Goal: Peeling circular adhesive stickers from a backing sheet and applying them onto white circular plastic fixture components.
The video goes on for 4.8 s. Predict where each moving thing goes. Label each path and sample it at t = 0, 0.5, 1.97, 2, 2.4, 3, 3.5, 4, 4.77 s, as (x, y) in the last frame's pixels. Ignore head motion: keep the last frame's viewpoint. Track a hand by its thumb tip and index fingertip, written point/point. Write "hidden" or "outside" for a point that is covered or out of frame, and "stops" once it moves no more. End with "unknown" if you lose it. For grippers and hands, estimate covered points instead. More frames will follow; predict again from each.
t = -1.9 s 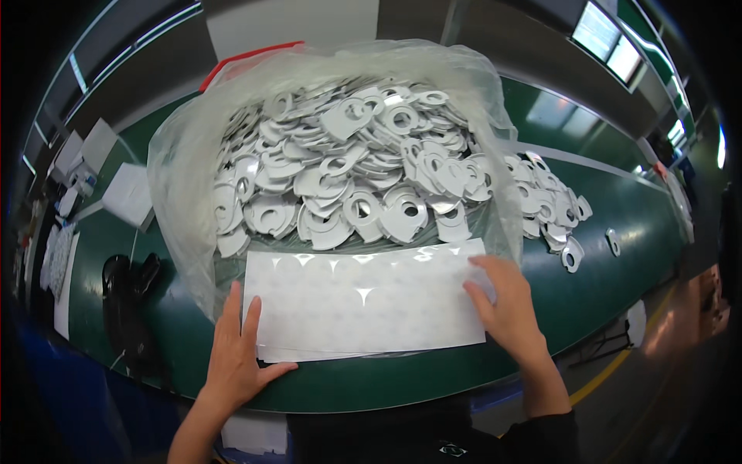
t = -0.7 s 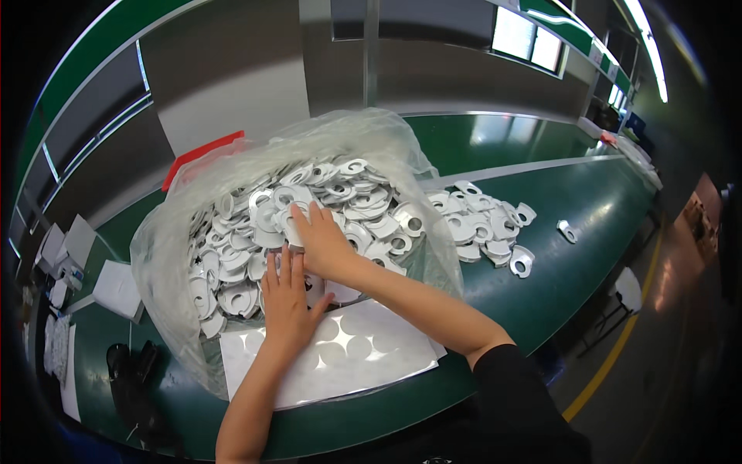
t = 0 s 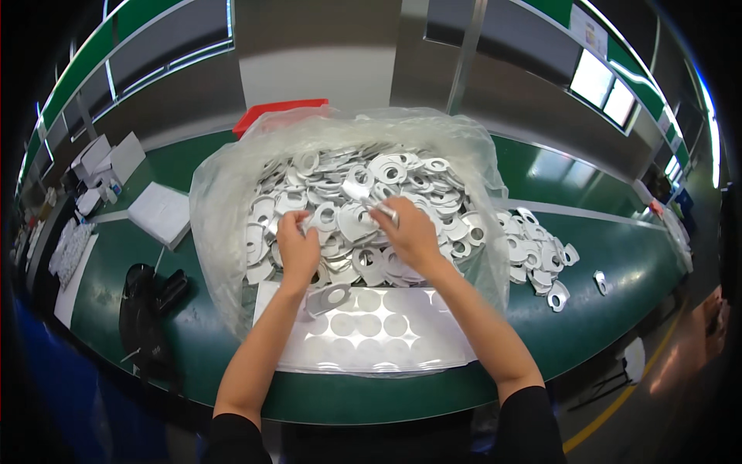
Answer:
white plastic fixture component: (383, 213) (414, 281) (394, 297) (395, 297) (397, 294) (403, 298) stops
clear circular sticker: hidden hidden hidden hidden hidden (430, 270) (427, 274) (408, 287) (407, 287)
left hand: (314, 229)/(307, 216) (410, 271)/(429, 272) (365, 263)/(419, 281) unknown
right hand: (374, 217)/(387, 212) (432, 289)/(422, 271) (448, 314)/(452, 303) (448, 314)/(452, 304) (475, 322)/(481, 315) (445, 272)/(440, 274) (442, 276)/(439, 280) (423, 290)/(423, 295) (423, 291)/(422, 296)

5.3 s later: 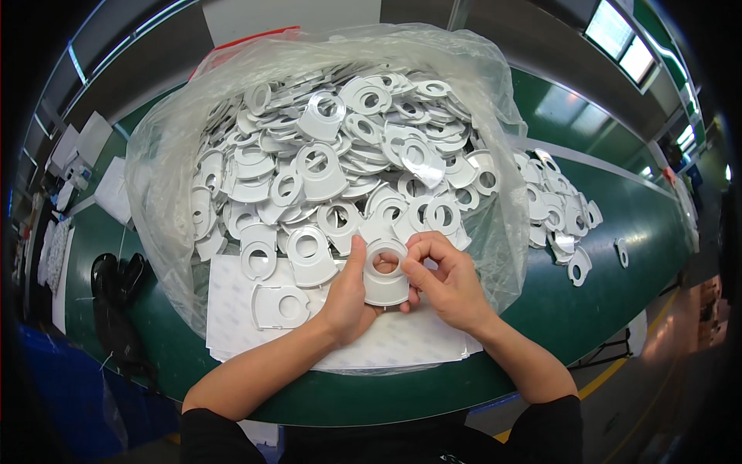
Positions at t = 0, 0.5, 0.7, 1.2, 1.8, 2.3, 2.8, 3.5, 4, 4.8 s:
white plastic fixture component: (386, 274) (385, 274) (386, 274) (384, 273) (400, 283) (402, 284) (399, 284) hidden hidden hidden
white plastic fixture component: hidden hidden hidden hidden hidden hidden hidden (439, 223) (429, 225) (378, 257)
clear circular sticker: (386, 259) (384, 257) (384, 257) (384, 258) (400, 269) (405, 271) (401, 271) hidden hidden hidden
right hand: (406, 265)/(407, 270) (404, 266)/(407, 270) (405, 266)/(407, 269) (415, 257)/(418, 247) (418, 258)/(417, 259) (408, 274)/(436, 267) (418, 255)/(426, 261) (454, 226)/(468, 194) (431, 246)/(434, 218) (418, 281)/(405, 234)

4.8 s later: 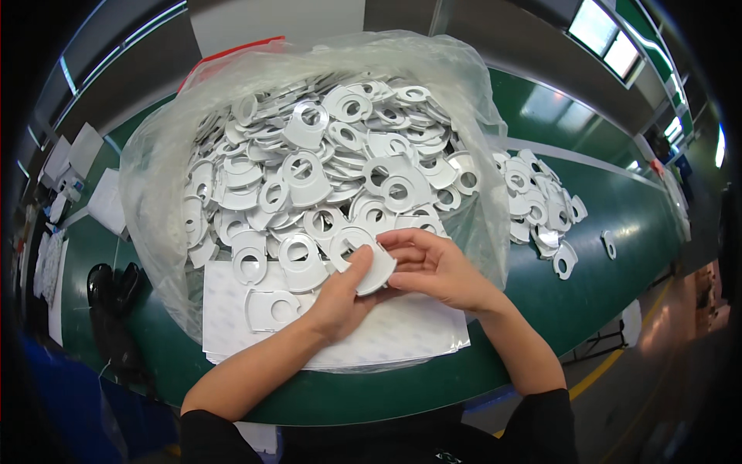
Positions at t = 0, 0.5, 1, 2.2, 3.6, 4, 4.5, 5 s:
white plastic fixture component: (363, 259) (360, 259) (370, 259) (372, 266) (378, 269) (385, 277) (383, 276) (427, 222)
clear circular sticker: hidden hidden hidden (375, 253) (381, 257) (386, 266) (383, 264) hidden
left hand: (362, 244)/(392, 240) (324, 228)/(387, 242) (331, 228)/(390, 241) (341, 232)/(396, 256) (345, 235)/(405, 256) (354, 244)/(412, 274) (346, 235)/(404, 267) (366, 240)/(412, 257)
right hand: (402, 280)/(388, 235) (436, 313)/(434, 291) (444, 323)/(453, 309) (394, 255)/(395, 259) (401, 252)/(395, 247) (393, 253)/(407, 264) (395, 276)/(414, 262) (457, 207)/(457, 219)

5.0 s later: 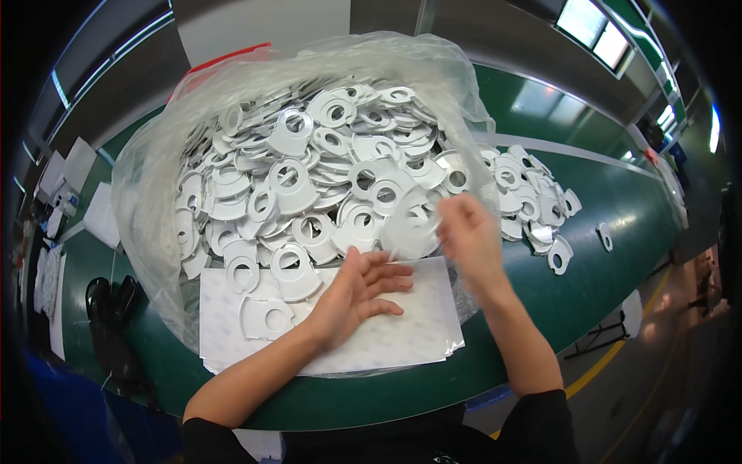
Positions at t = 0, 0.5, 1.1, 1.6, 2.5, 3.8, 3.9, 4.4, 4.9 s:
white plastic fixture component: (412, 225) (558, 148) stops
white plastic fixture component: hidden hidden hidden (355, 249) (378, 271) (377, 272) (375, 272) (379, 279) (387, 286)
clear circular sticker: hidden hidden hidden hidden (381, 257) (378, 259) (374, 259) (378, 266) (388, 273)
left hand: (355, 244)/(403, 259) (382, 288)/(403, 257) (353, 254)/(346, 231) (367, 256)/(358, 213) (347, 240)/(397, 259) (348, 241)/(395, 261) (368, 248)/(395, 266) (388, 270)/(397, 270) (398, 279)/(405, 262)
right hand: (447, 207)/(447, 219) (457, 239)/(454, 225) (427, 331)/(430, 308) (424, 333)/(430, 321) (402, 262)/(403, 263) (395, 268)/(399, 265) (393, 270)/(399, 267) (403, 261)/(398, 251) (403, 260)/(403, 262)

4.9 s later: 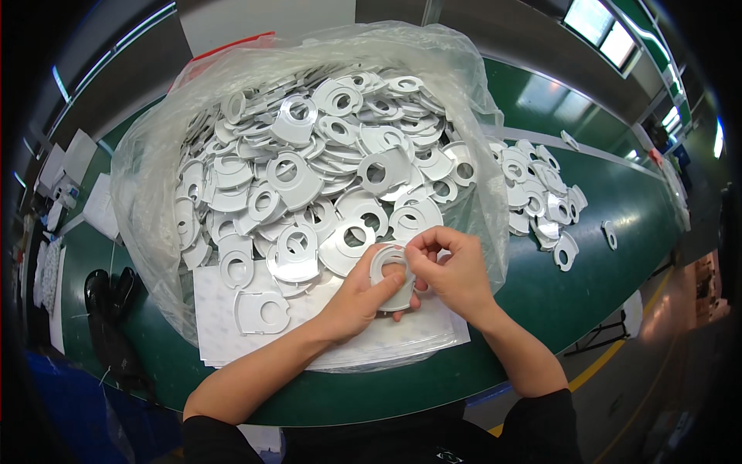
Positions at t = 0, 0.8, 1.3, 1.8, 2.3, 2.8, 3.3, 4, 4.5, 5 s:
white plastic fixture component: (392, 278) (390, 282) (388, 284) (386, 279) (499, 224) (592, 170) stops
white plastic fixture component: hidden hidden hidden hidden hidden (331, 231) (356, 254) (368, 257) stops
left hand: (403, 272)/(409, 255) (351, 234)/(402, 242) (352, 231)/(408, 248) (348, 228)/(404, 245) (322, 261)/(291, 241) (328, 254)/(321, 198) (317, 227)/(370, 229) (328, 224)/(388, 238) (336, 226)/(395, 246) unknown
right hand: (408, 252)/(408, 254) (409, 273)/(421, 261) (405, 248)/(414, 254) (412, 251)/(408, 255) (511, 189)/(505, 180) (405, 304)/(406, 282) (405, 305)/(406, 289) (406, 247)/(419, 238) (396, 248)/(410, 240) (394, 249)/(408, 243)

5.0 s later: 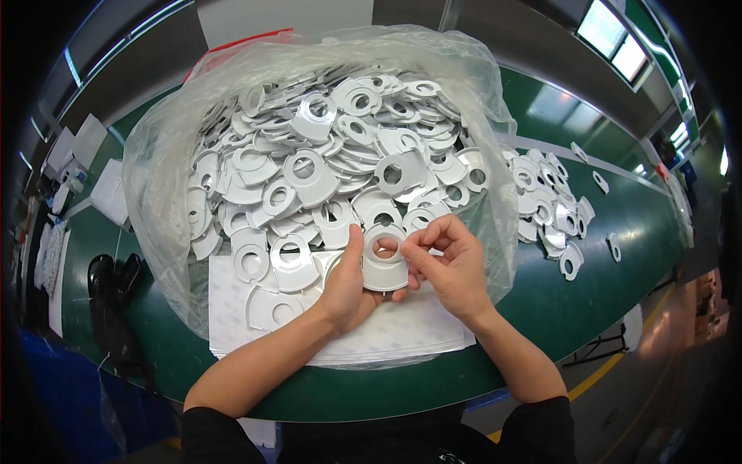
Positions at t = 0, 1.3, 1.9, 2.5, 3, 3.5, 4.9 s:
white plastic fixture component: (385, 259) (391, 265) (397, 273) (431, 217) hidden hidden hidden
white plastic fixture component: hidden (342, 272) (342, 272) (342, 272) (342, 272) (342, 272) (376, 261)
clear circular sticker: (385, 245) (393, 251) (398, 260) hidden hidden hidden hidden
right hand: (408, 249)/(422, 244) (413, 247)/(407, 246) (406, 265)/(432, 260) (467, 207)/(462, 214) (518, 193)/(516, 183) (452, 246)/(451, 226) (432, 335)/(429, 327)

